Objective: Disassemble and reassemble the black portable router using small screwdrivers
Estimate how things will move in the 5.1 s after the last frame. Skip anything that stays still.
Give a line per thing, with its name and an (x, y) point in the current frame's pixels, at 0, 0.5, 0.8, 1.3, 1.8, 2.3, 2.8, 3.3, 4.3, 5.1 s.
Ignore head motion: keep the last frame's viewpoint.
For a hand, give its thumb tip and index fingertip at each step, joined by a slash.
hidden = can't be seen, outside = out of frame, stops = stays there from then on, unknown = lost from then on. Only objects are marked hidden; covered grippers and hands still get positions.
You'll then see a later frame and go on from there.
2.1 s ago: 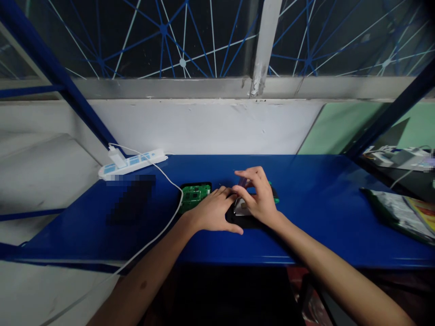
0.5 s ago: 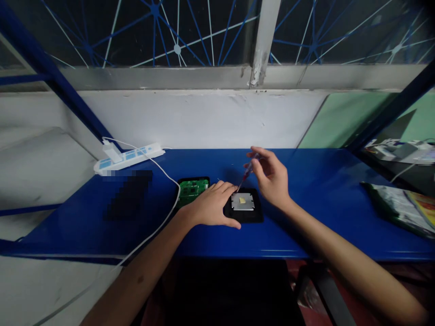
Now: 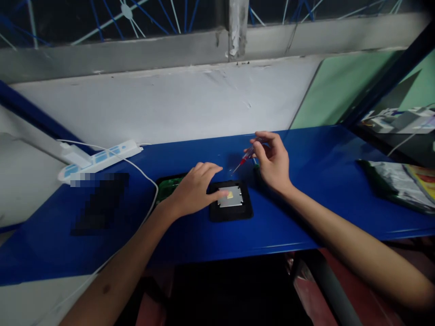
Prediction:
silver metal plate with yellow pad: (230, 197) (230, 197) (230, 197) (230, 197) (231, 197) (232, 196) (228, 183) (227, 177) (227, 172) (227, 171)
left hand: (228, 190)/(225, 170) (223, 174)/(221, 176) (220, 172)/(222, 173) (223, 185)/(224, 177) (230, 209)/(225, 194) (231, 209)/(226, 194) (226, 195)/(223, 179) (225, 185)/(222, 170) (224, 181)/(222, 163) (223, 181)/(220, 164)
right hand: (256, 144)/(256, 136) (257, 141)/(257, 135) (259, 142)/(259, 131) (256, 145)/(257, 134) (242, 166)/(241, 161) (239, 170)/(239, 166) (232, 206)/(226, 177) (231, 189)/(227, 168) (232, 183)/(229, 159) (231, 184)/(228, 159)

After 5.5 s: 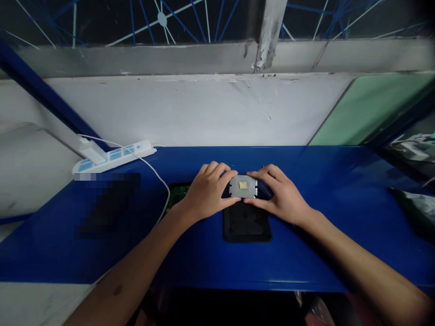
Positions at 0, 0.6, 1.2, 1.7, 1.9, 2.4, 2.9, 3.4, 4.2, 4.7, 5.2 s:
silver metal plate with yellow pad: (243, 187) (245, 188) (249, 193) (242, 185) (242, 185) (243, 185) (243, 186) (244, 194) (248, 195) (244, 184) (245, 182)
left hand: (238, 195)/(238, 176) (252, 207)/(246, 179) (256, 212)/(256, 180) (238, 197)/(239, 176) (239, 196)/(238, 176) (240, 195)/(238, 176) (238, 196)/(238, 176) (250, 202)/(247, 185) (256, 213)/(253, 181) (239, 195)/(238, 175) (238, 194)/(238, 173)
right hand: (248, 201)/(247, 174) (248, 222)/(247, 168) (245, 210)/(245, 182) (248, 198)/(247, 172) (249, 197)/(247, 171) (249, 197)/(248, 172) (248, 200)/(247, 175) (246, 210)/(245, 182) (246, 210)/(246, 184) (249, 198)/(249, 173) (251, 195)/(250, 171)

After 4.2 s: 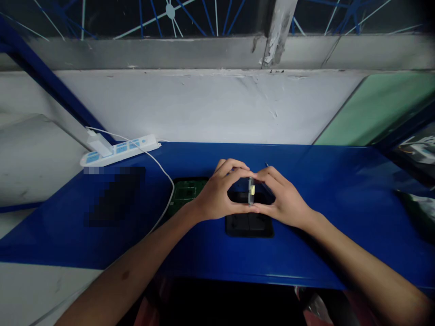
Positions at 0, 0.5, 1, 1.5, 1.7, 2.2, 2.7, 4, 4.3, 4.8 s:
small screwdriver with red and clear handle: hidden hidden hidden hidden hidden hidden hidden (273, 172) (260, 174) (258, 173)
silver metal plate with yellow pad: (251, 191) (248, 181) (248, 179) (247, 183) (248, 187) (249, 208) stops
left hand: (258, 209)/(257, 178) (242, 191)/(242, 172) (241, 190)/(241, 170) (242, 196)/(244, 176) (246, 201)/(245, 180) (245, 226)/(243, 203) (246, 226)/(240, 203) (223, 169)/(228, 170) (224, 171)/(228, 172) (228, 175)/(229, 174)
right hand: (249, 206)/(249, 181) (252, 194)/(252, 170) (254, 192)/(254, 167) (251, 198)/(252, 172) (263, 179)/(256, 169) (259, 182)/(263, 176) (262, 186)/(260, 178) (283, 158)/(284, 152) (273, 165)/(276, 158) (272, 166)/(276, 160)

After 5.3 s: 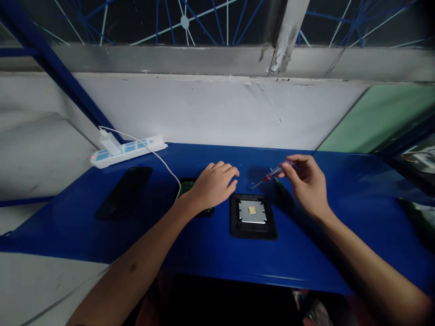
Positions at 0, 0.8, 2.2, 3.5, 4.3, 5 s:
small screwdriver with red and clear handle: (271, 176) (277, 181) (278, 182) (278, 182) (275, 184) (275, 185)
left hand: (235, 180)/(237, 178) (252, 198)/(256, 199) (251, 204)/(260, 206) (250, 205)/(260, 206) (246, 195)/(253, 197) (260, 239)/(261, 199)
right hand: (283, 164)/(287, 160) (287, 161)/(286, 159) (287, 162)/(286, 159) (286, 163)/(287, 158) (284, 179)/(280, 165) (283, 180)/(280, 158)

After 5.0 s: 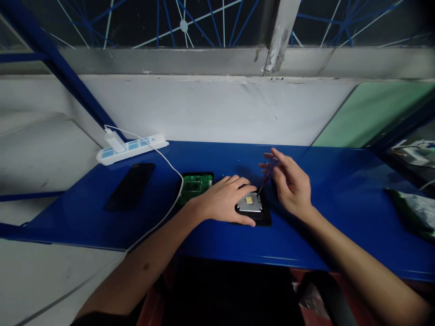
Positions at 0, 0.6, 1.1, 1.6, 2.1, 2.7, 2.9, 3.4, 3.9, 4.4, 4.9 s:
left hand: (254, 226)/(256, 191) (252, 234)/(257, 194) (253, 233)/(258, 194) (253, 233)/(258, 194) (253, 233)/(257, 194) (253, 233)/(257, 194) (253, 233)/(257, 194) (253, 233)/(257, 194) (253, 232)/(257, 194) (253, 231)/(256, 190) (245, 232)/(246, 189)
right hand: (274, 171)/(271, 150) (271, 172)/(272, 152) (268, 174)/(268, 154) (268, 173)/(269, 150) (273, 172)/(271, 150) (269, 172)/(269, 152) (263, 175)/(267, 159) (279, 170)/(272, 149) (271, 171)/(272, 150) (278, 169)/(275, 147) (281, 167)/(274, 147)

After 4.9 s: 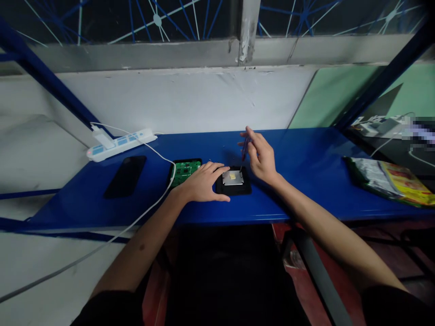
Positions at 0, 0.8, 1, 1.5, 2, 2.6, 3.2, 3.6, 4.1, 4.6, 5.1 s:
small screwdriver with red and clear handle: (244, 151) (243, 155) (245, 156) (244, 147) (234, 154) (235, 152) (256, 161) stops
left hand: (230, 201)/(229, 169) (229, 198)/(229, 169) (230, 199)/(228, 169) (229, 182)/(225, 162) (205, 155)/(209, 154) (213, 161)/(217, 162) (242, 194)/(236, 176) (243, 198)/(239, 182) (243, 201)/(244, 182) (243, 197)/(243, 185) (243, 198)/(242, 185)
right hand: (252, 144)/(244, 127) (243, 147)/(239, 136) (239, 149)/(238, 138) (250, 142)/(255, 131) (235, 153)/(240, 146) (240, 149)/(244, 140) (260, 148)/(262, 141) stops

